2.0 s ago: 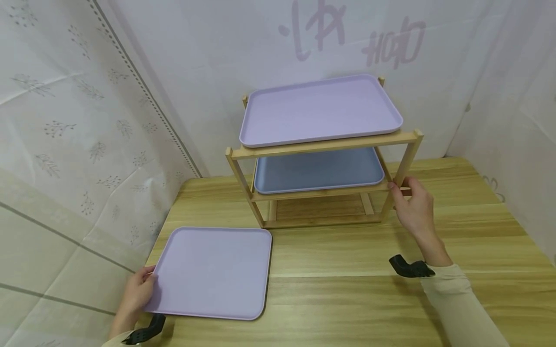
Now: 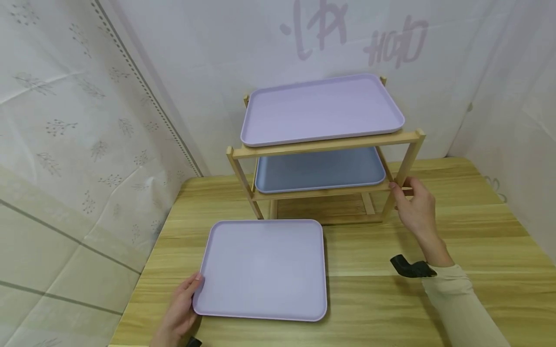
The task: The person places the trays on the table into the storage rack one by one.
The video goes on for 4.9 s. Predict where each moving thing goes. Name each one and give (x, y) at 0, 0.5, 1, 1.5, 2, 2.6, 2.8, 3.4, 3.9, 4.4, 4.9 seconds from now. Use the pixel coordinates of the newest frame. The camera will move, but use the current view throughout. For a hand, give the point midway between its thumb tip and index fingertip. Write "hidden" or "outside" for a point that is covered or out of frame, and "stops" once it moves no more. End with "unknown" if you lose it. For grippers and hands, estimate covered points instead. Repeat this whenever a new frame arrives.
lavender plastic tray: (263, 267) (285, 265) (302, 266) (320, 265) (324, 257) (322, 242) (322, 235) (321, 220) stops
left hand: (197, 275) (219, 276) (235, 277) (252, 274) (258, 267) (261, 253) (262, 249) (265, 234) (265, 232) (267, 239) (275, 251)

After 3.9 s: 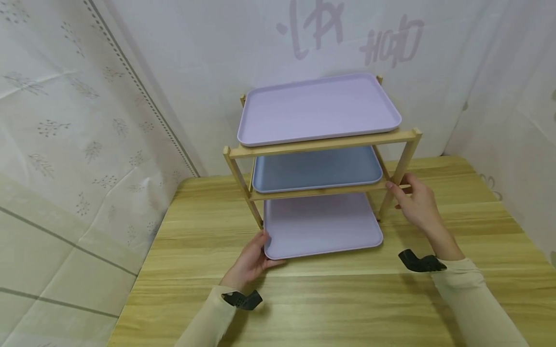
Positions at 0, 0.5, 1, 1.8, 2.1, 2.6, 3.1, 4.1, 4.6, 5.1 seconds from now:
lavender plastic tray: (319, 219) (318, 216) (319, 216) (318, 211) (318, 208) (318, 202) (317, 201) stops
left hand: (263, 232) (265, 239) (273, 251) (273, 250) (273, 243) (274, 236) (276, 230) (276, 224) stops

